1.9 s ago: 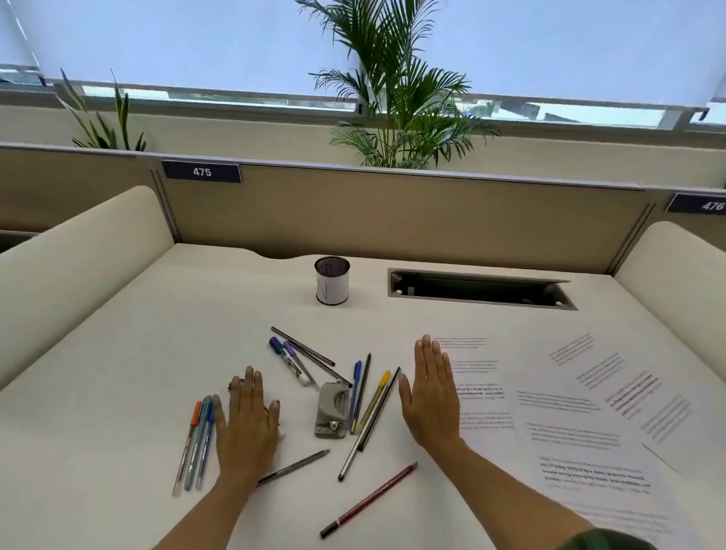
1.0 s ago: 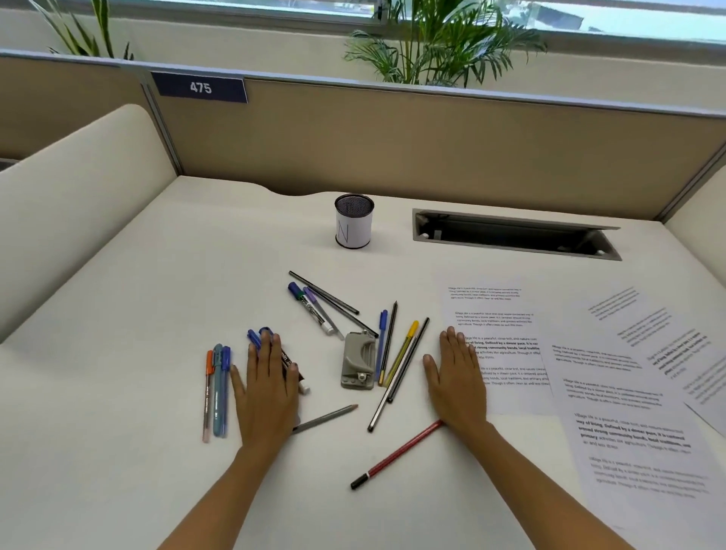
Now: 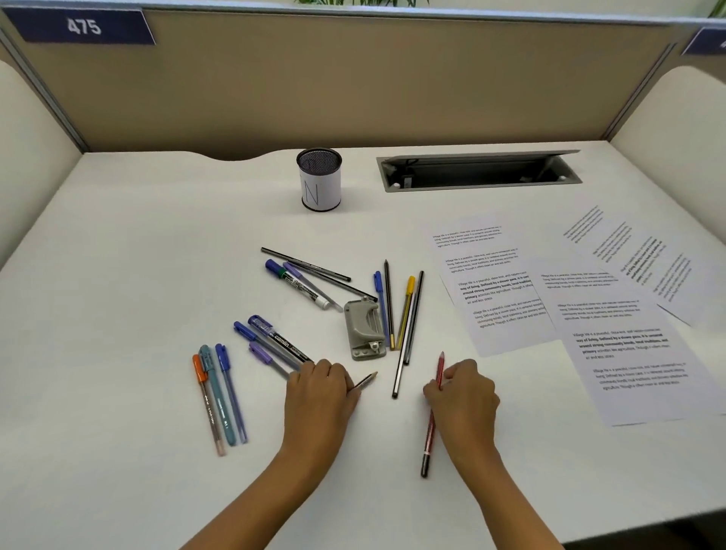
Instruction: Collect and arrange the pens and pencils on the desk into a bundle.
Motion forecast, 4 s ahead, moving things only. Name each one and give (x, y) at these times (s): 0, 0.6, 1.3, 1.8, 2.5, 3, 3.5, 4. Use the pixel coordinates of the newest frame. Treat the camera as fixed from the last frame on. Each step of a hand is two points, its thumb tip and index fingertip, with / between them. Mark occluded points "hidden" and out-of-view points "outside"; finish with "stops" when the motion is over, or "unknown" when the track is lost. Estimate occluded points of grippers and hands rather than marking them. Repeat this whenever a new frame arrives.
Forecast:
bunch of pens and pencils: (402, 320) (408, 316) (419, 318) (430, 320) (454, 303) (454, 302) (336, 303) (273, 341)
left hand: (356, 392)/(347, 391) (354, 276)/(365, 281) (345, 286)/(353, 290) (391, 275)/(423, 284) (413, 379)/(418, 345) (408, 373)/(422, 341) (276, 331)/(272, 316) (237, 382)/(201, 386)
right hand: (438, 380)/(449, 379) (395, 295)/(432, 301) (416, 310)/(424, 302) (400, 295)/(406, 303) (431, 295)/(438, 303) (434, 299)/(440, 307) (315, 314)/(334, 306) (280, 357)/(296, 341)

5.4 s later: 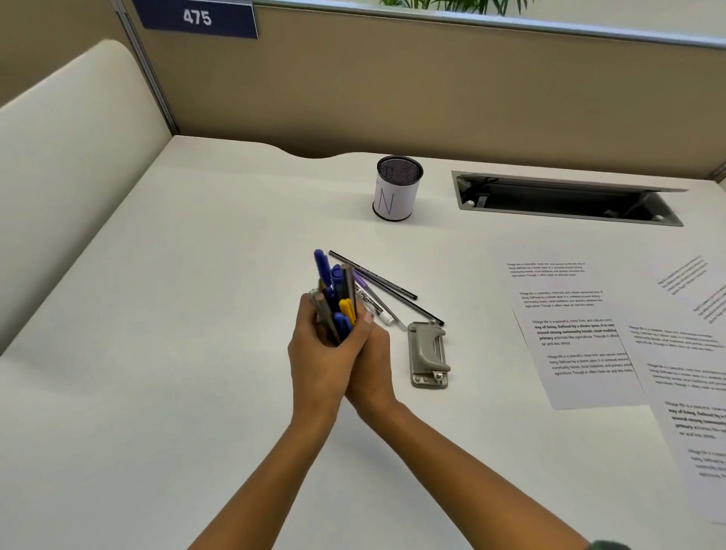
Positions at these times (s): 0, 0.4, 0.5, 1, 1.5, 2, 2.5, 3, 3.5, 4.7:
bunch of pens and pencils: (338, 304) (332, 338) (333, 339) (327, 329) (282, 312) (295, 338) (302, 337) (316, 329) (322, 330) (320, 308)
left hand: (370, 313)/(344, 295) (368, 336)/(353, 313) (367, 341)/(354, 315) (356, 326)/(340, 318) (307, 296)/(302, 299) (313, 320)/(313, 332) (320, 316)/(320, 328) (316, 297)/(336, 311) (339, 301)/(350, 306) (361, 298)/(330, 270)

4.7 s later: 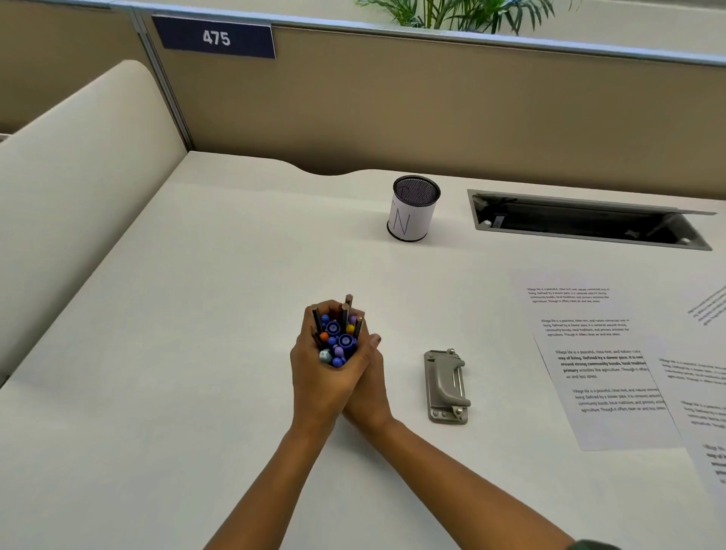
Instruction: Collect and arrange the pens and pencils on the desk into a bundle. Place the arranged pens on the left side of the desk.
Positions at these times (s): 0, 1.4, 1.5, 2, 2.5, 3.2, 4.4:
bunch of pens and pencils: (337, 340) (343, 349) (341, 346) (286, 319) (200, 370) (204, 380) (195, 381)
left hand: (380, 332)/(349, 303) (380, 339)/(343, 311) (378, 339)/(340, 313) (307, 319)/(289, 320) (237, 365)/(186, 372) (260, 371)/(188, 363) (248, 361)/(178, 352)
right hand: (322, 336)/(326, 327) (341, 369)/(333, 354) (338, 361)/(326, 355) (333, 369)/(345, 341) (340, 363)/(345, 347) (345, 361)/(345, 350) (351, 357)/(349, 348)

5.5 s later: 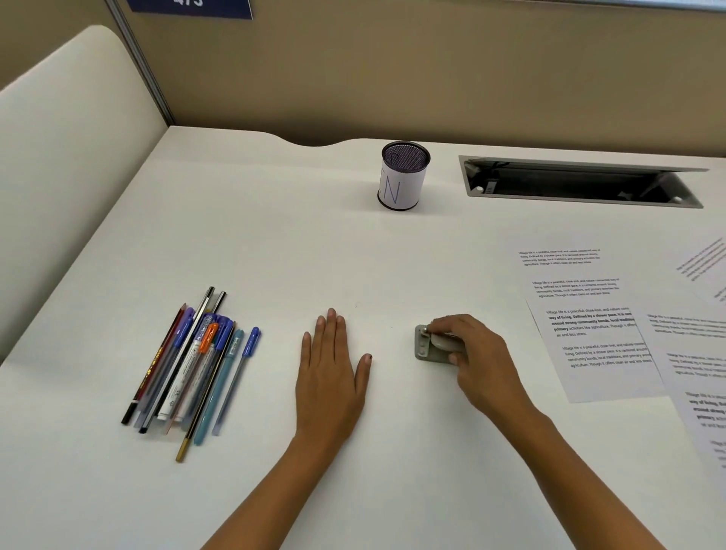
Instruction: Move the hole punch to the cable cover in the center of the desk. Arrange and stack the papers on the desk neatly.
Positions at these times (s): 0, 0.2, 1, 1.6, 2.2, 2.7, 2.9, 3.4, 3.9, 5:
gray metal hole punch: (442, 345) (448, 345) (481, 314) (544, 206) (514, 201) stops
printed paper sheet: (699, 391) (699, 391) (699, 391) (699, 391) (699, 391) (699, 391) (699, 391) outside outside outside
printed paper sheet: (706, 272) (706, 272) (706, 272) (706, 272) (706, 272) (706, 272) (706, 272) (706, 272) (706, 272) outside
left hand: (362, 353)/(336, 318) (362, 353)/(336, 318) (400, 335)/(375, 296) (469, 302)/(442, 269) (467, 301)/(444, 266) (467, 302)/(446, 267) (488, 301)/(450, 272) (581, 351)/(531, 319) (587, 377)/(543, 335) (585, 377)/(543, 332)
right hand: (460, 363)/(433, 330) (429, 353)/(468, 318) (450, 311)/(526, 297) (517, 200)/(579, 195) (492, 196)/(542, 192) (536, 193)/(582, 174) (601, 219)/(639, 195) outside (697, 379)/(697, 361) outside

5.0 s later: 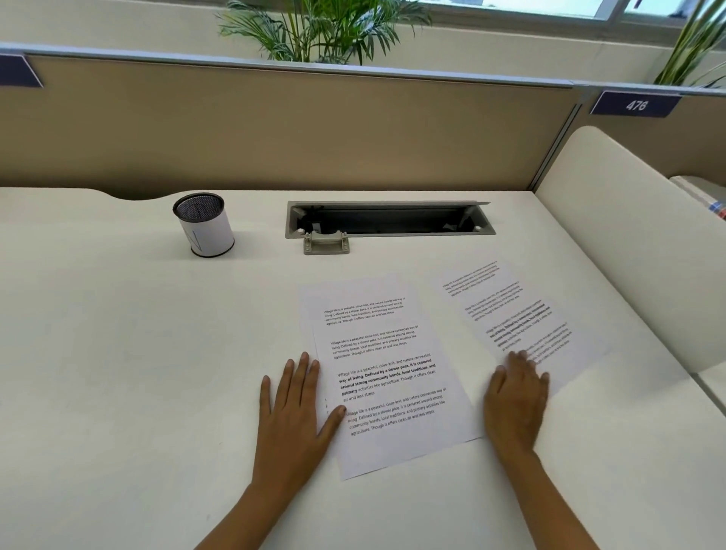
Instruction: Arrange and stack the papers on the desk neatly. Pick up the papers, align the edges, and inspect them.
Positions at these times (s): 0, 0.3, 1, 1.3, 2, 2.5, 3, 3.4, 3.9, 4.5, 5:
printed paper sheet: (514, 320) (430, 333) (408, 345) (371, 358) (367, 361) (351, 324) (329, 278) (333, 322) (322, 325) (323, 334) (323, 337)
left hand: (338, 406)/(313, 365) (336, 405)/(311, 366) (336, 406)/(311, 365) (334, 401)/(308, 363) (330, 401)/(309, 365) (294, 354)/(288, 330) (245, 298)/(248, 302) (246, 321)/(247, 331) (215, 335)/(220, 343) (214, 357)/(216, 367) (222, 371)/(222, 384)
right hand: (503, 376)/(512, 366) (429, 402)/(429, 383) (447, 342)/(485, 337) (413, 370)/(457, 371) (405, 374)/(424, 368) (417, 353)/(416, 337) (394, 336)/(401, 320) (397, 339)/(400, 326) (393, 344)/(392, 336) (385, 364)/(382, 361) (384, 372)/(380, 368)

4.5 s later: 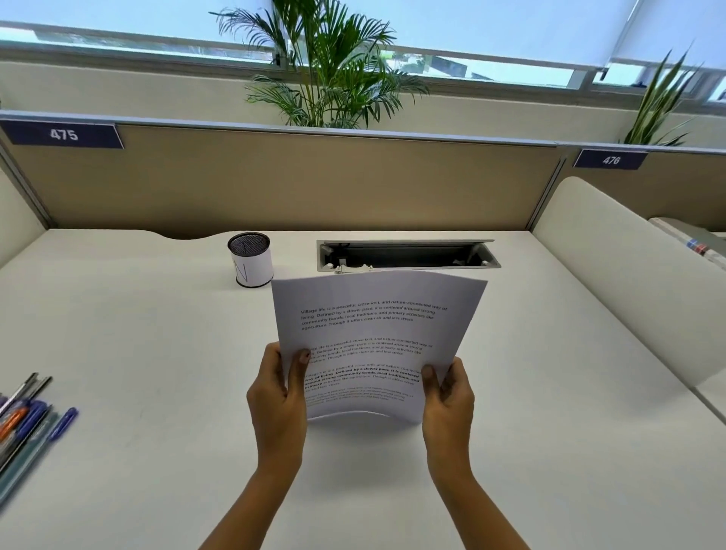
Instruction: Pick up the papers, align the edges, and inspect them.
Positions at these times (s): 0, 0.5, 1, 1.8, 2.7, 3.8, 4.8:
printed paper sheet: (370, 346) (368, 349) (330, 299) (349, 348) (348, 367) (352, 323) (354, 346)
left hand: (302, 352)/(303, 361) (304, 367)/(306, 376) (274, 327)/(277, 331) (252, 340)/(253, 332) (248, 381)/(252, 378) (259, 379)/(265, 363) (287, 352)/(290, 345)
right hand: (429, 366)/(426, 363) (428, 373)/(424, 370) (417, 375)/(430, 373) (448, 364)/(440, 355) (438, 385)/(433, 376) (407, 355)/(407, 331) (416, 348)/(412, 340)

